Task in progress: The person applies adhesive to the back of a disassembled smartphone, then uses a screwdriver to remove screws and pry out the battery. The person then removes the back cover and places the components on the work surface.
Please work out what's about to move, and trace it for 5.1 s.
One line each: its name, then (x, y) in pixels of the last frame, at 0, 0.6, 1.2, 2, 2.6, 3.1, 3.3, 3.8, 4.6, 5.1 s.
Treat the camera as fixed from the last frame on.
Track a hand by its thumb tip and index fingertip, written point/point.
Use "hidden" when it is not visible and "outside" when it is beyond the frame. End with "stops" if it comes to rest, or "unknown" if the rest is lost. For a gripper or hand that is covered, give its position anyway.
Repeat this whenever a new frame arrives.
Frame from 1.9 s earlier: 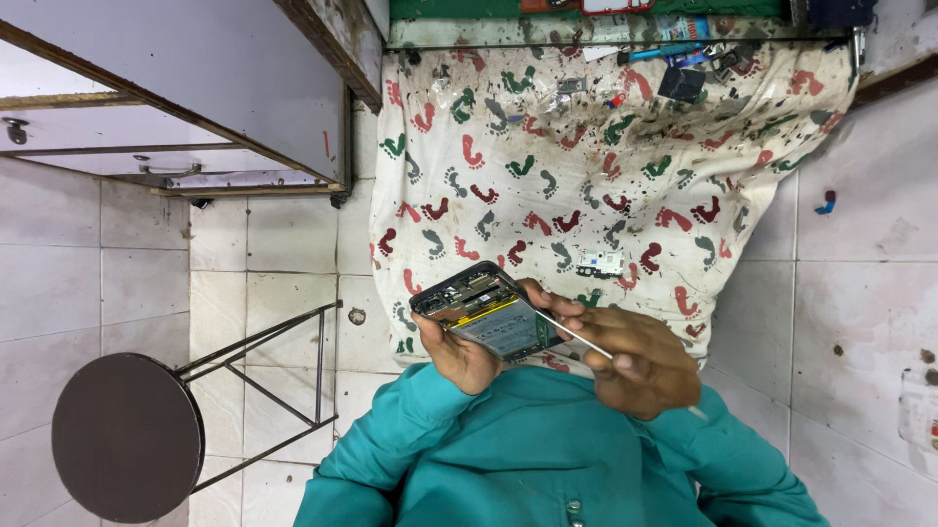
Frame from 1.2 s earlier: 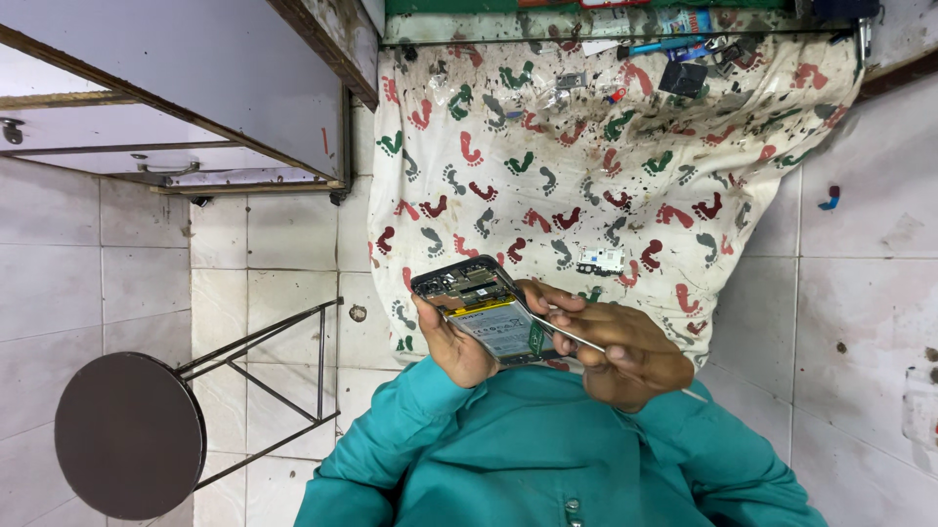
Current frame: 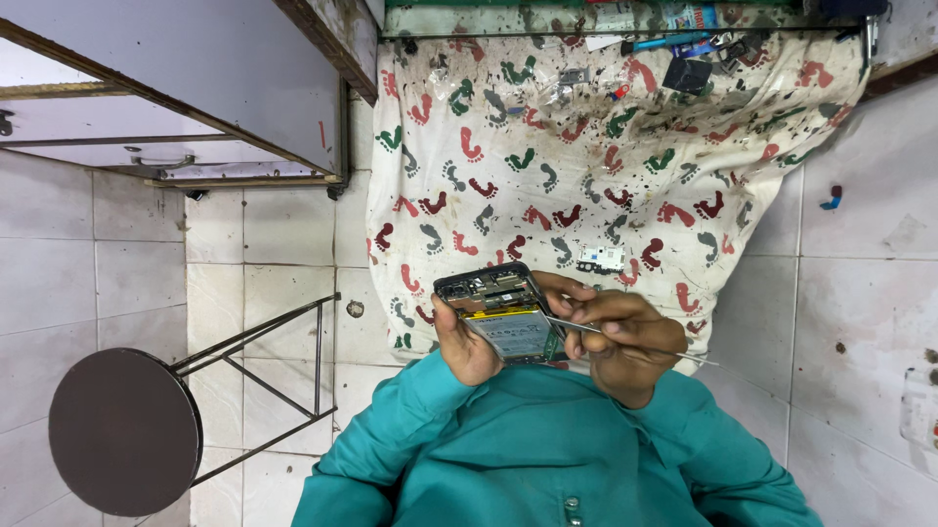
opened smartphone with exposed battery: (500, 312) (507, 328) (509, 309) (518, 317) (519, 322) (526, 331) (527, 334) stops
thin metal pry tool: (630, 341) (595, 332) (626, 331) (618, 350) (619, 328) (632, 367) (633, 375) (632, 386) (628, 392) (630, 395)
left hand: (430, 307)/(556, 310) (432, 317)/(566, 325) (438, 286)/(559, 303) (456, 269)/(560, 320) (459, 274)/(565, 327) (471, 296)/(574, 328) (472, 298)/(571, 324) (473, 302)/(570, 340) (476, 297)/(573, 323) (475, 296)/(571, 344)
right hand: (599, 344)/(614, 328) (599, 345)/(612, 330) (583, 330)/(591, 317) (603, 331)/(610, 353) (595, 319)/(609, 311) (596, 343)/(610, 351) (598, 355)/(613, 361) (600, 376)/(605, 376) (595, 376)/(604, 383) (597, 377)/(606, 385)

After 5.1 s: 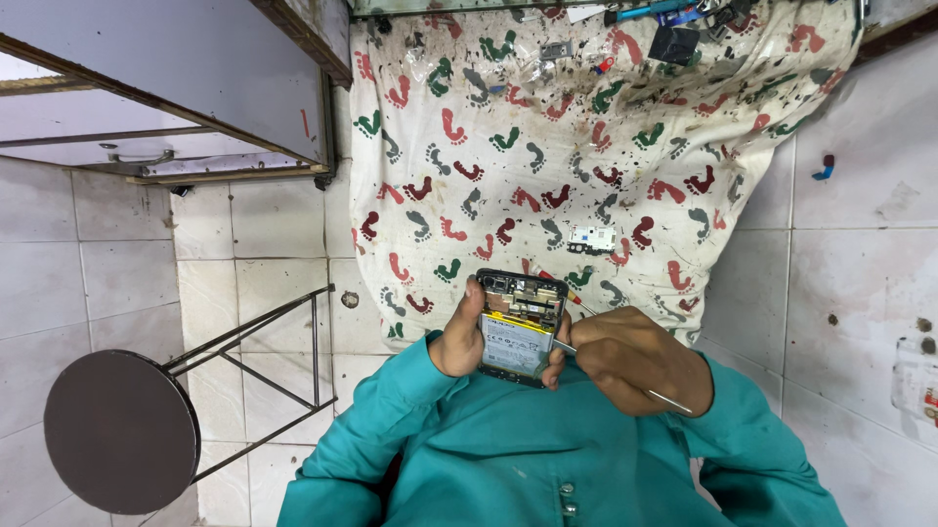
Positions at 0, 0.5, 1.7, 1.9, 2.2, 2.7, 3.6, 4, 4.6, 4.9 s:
thin metal pry tool: (621, 376) (616, 358) (611, 346) (612, 350) (615, 343) (612, 351) (612, 350) (602, 362) (611, 354) (606, 338)
left hand: (461, 283)/(560, 327) (440, 268)/(547, 277) (459, 264)/(550, 274) (460, 260)/(550, 283) (449, 268)/(547, 284) (433, 277)/(543, 305) (441, 278)/(546, 288) (436, 273)/(544, 284) (435, 292)/(549, 292) (438, 301)/(541, 296)
right hand: (587, 360)/(596, 367) (587, 340)/(631, 357) (564, 336)/(580, 332) (565, 341)/(581, 336) (571, 338)/(617, 331) (572, 344)/(603, 329) (565, 336)/(611, 342) (560, 337)/(593, 358) (576, 340)/(609, 323) (577, 335)/(597, 314)

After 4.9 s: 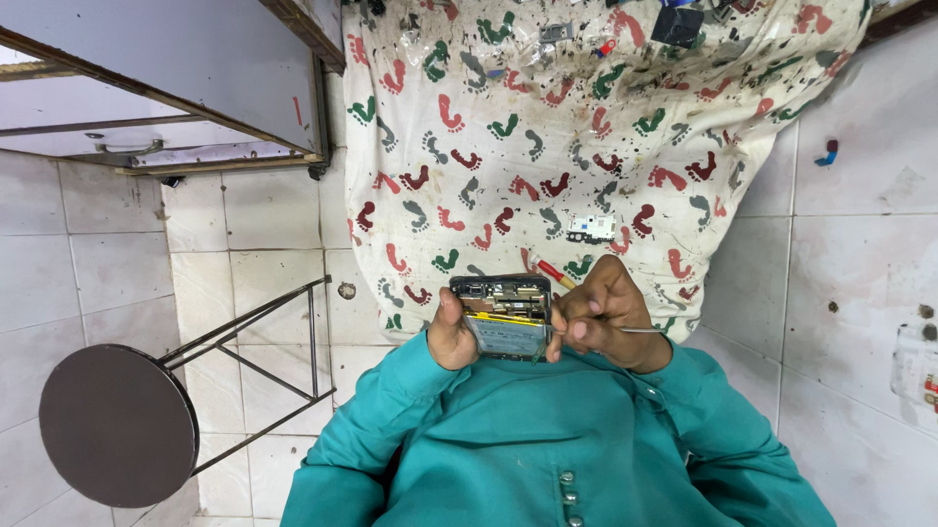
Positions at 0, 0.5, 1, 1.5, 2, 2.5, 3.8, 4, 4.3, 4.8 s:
opened smartphone with exposed battery: (506, 316) (509, 310) (457, 275) (461, 284) (469, 292) (464, 303) (480, 291) (486, 293) (489, 298) (438, 270)
thin metal pry tool: (605, 328) (621, 343) (603, 363) (599, 353) (584, 343) (586, 353) (597, 341) (599, 349) (604, 358) (633, 370)
left hand: (435, 291)/(539, 285) (437, 285)/(544, 279) (369, 268)/(493, 243) (371, 293)/(495, 257) (401, 317)/(521, 281) (392, 298)/(515, 292) (414, 253)/(517, 257) (419, 262)/(524, 262) (430, 268)/(530, 270) (348, 244)/(478, 256)
right hand: (576, 325)/(596, 304) (583, 333)/(632, 338) (565, 343)/(608, 360) (551, 337)/(596, 352) (549, 335)/(570, 339) (555, 346)/(574, 347) (543, 326)/(579, 325) (542, 331)/(567, 331) (552, 342)/(567, 342) (591, 351)/(635, 365)

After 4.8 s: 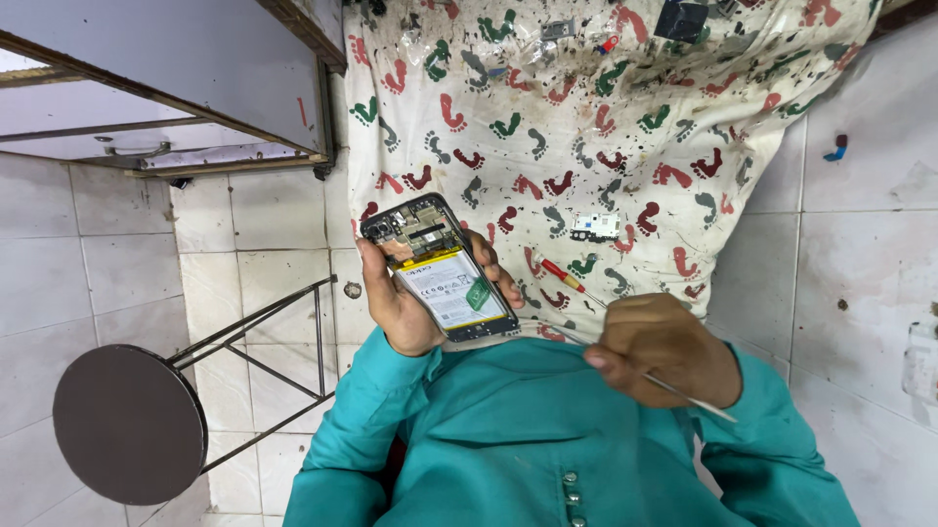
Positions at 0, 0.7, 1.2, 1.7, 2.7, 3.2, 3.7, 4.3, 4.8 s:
opened smartphone with exposed battery: (440, 269) (468, 284) (468, 283) (478, 287) (483, 297) (490, 298) (489, 295) (484, 285) (466, 272)
thin metal pry tool: (635, 370) (589, 356) (598, 347) (592, 347) (621, 333) (612, 333) (607, 324) (600, 339) (573, 263)
left hand: (350, 243)/(479, 255) (389, 293)/(504, 252) (390, 288)/(501, 248) (414, 302)/(517, 252) (407, 267)/(527, 256) (423, 254)/(522, 266) (426, 248)/(520, 256) (422, 243)/(520, 252) (395, 286)/(505, 242)
right hand: (593, 351)/(637, 366) (550, 335)/(567, 344) (551, 330)/(581, 333) (555, 332)/(571, 334) (562, 330)/(612, 324) (560, 333)/(588, 315) (561, 330)/(584, 307) (542, 323)/(587, 328) (569, 296)/(564, 273)

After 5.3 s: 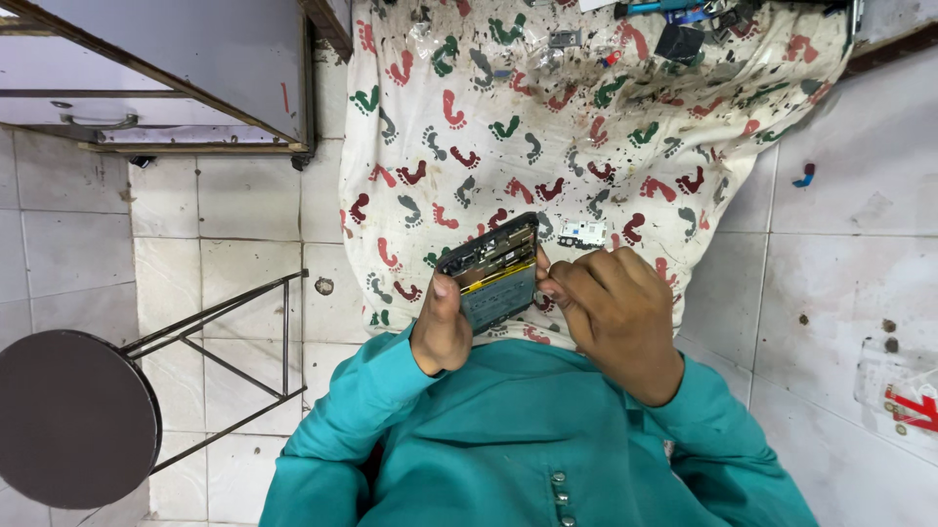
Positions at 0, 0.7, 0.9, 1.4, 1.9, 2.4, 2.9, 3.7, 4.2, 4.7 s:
opened smartphone with exposed battery: (491, 274) (509, 279) (515, 287) (509, 294) (512, 292) (509, 280) (518, 287) (521, 287) (520, 285) (507, 291)
thin metal pry tool: (548, 280) hidden hidden hidden hidden hidden hidden (633, 299) hidden hidden
left hand: (440, 282)/(516, 244) (445, 250)/(548, 253) (448, 252)/(547, 255) (446, 263)/(515, 267) (449, 261)/(532, 260) (448, 247)/(550, 242) (454, 266)/(551, 244) (455, 263)/(551, 245) (458, 260)/(552, 245) (441, 246)/(540, 261)
right hand: (545, 287)/(561, 281) (558, 295)/(569, 296) (559, 310)/(573, 311) (552, 320)/(565, 317) (555, 314)/(568, 315) (561, 293)/(565, 296) (564, 301)/(577, 303) (562, 304)/(578, 303) (563, 304)/(578, 308) (557, 311)/(565, 306)

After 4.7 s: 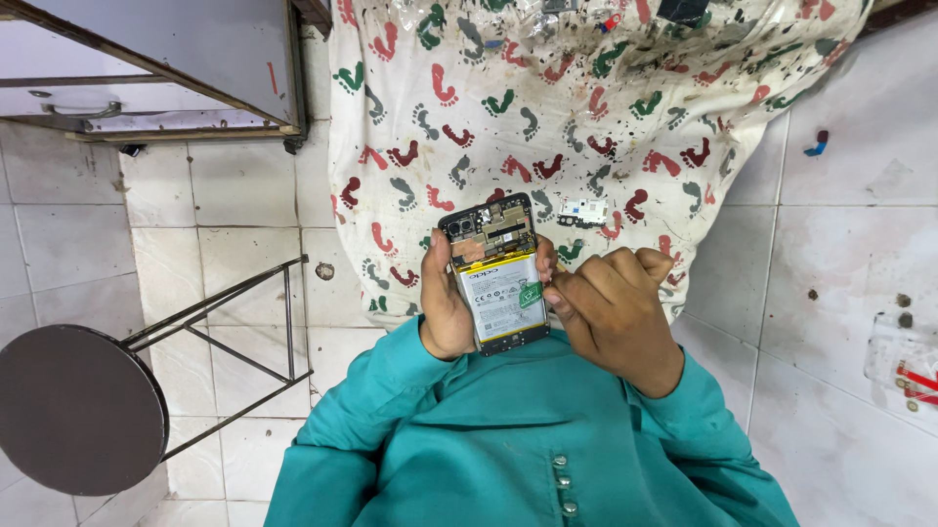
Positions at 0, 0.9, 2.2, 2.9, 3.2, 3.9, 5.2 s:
opened smartphone with exposed battery: (495, 274) (501, 267) (503, 202) (502, 196) (496, 214) (493, 214) (499, 275)
thin metal pry tool: hidden (570, 272) (566, 218) (570, 241) (562, 256) (553, 264) hidden
left hand: (424, 230)/(528, 241) (421, 235)/(540, 241) (434, 144)/(535, 166) (440, 141)/(540, 150) (429, 162)/(532, 181) (423, 163)/(526, 176) (469, 351)/(541, 215)
right hand: (548, 292)/(556, 287) (553, 295)/(565, 293) (551, 246)/(558, 242) (572, 251)/(572, 221) (563, 264)/(571, 257) (560, 269)/(568, 274) (517, 303)/(544, 230)

